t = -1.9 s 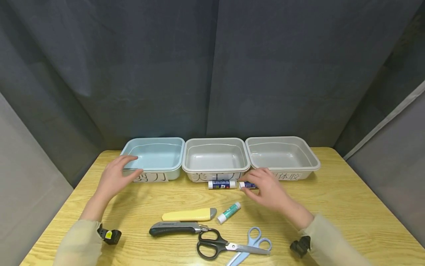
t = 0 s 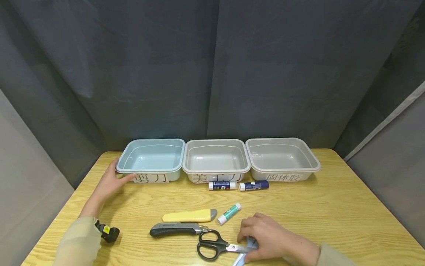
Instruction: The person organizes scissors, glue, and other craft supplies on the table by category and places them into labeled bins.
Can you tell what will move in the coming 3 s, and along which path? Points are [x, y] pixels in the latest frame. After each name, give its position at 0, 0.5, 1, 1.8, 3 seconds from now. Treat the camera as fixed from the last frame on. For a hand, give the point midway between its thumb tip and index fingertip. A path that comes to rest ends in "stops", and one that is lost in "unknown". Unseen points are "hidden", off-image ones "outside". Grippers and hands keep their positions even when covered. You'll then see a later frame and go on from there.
black-handled scissors: [224, 247] [224, 247] [225, 241] [227, 237] [209, 193]
right hand: [246, 248] [247, 249] [248, 238] [245, 231] [227, 190]

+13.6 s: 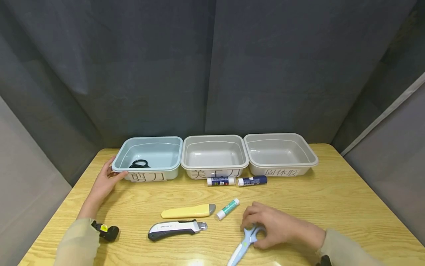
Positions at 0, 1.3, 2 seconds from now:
light blue scissors: [245, 243] [225, 198] [213, 183]
right hand: [252, 234] [237, 191] [226, 178]

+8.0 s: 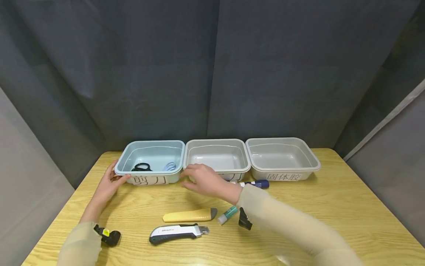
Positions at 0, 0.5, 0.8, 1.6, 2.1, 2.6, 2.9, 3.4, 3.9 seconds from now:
yellow utility knife: [190, 216] [190, 216] [190, 216] [190, 216] [190, 215] [192, 211] [195, 203] [200, 189] [206, 175]
right hand: [188, 180] [199, 199] [203, 208] [208, 214] [208, 214] [210, 210] [214, 202] [218, 188] [223, 176]

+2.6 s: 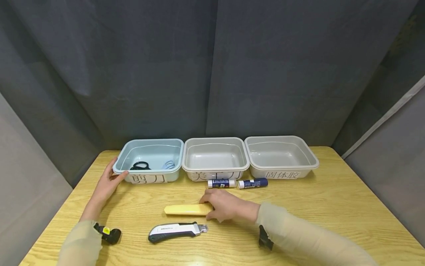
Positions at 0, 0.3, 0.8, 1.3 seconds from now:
yellow utility knife: [191, 210] [194, 201] [199, 187] [205, 174]
right hand: [209, 208] [213, 201] [217, 187] [222, 175]

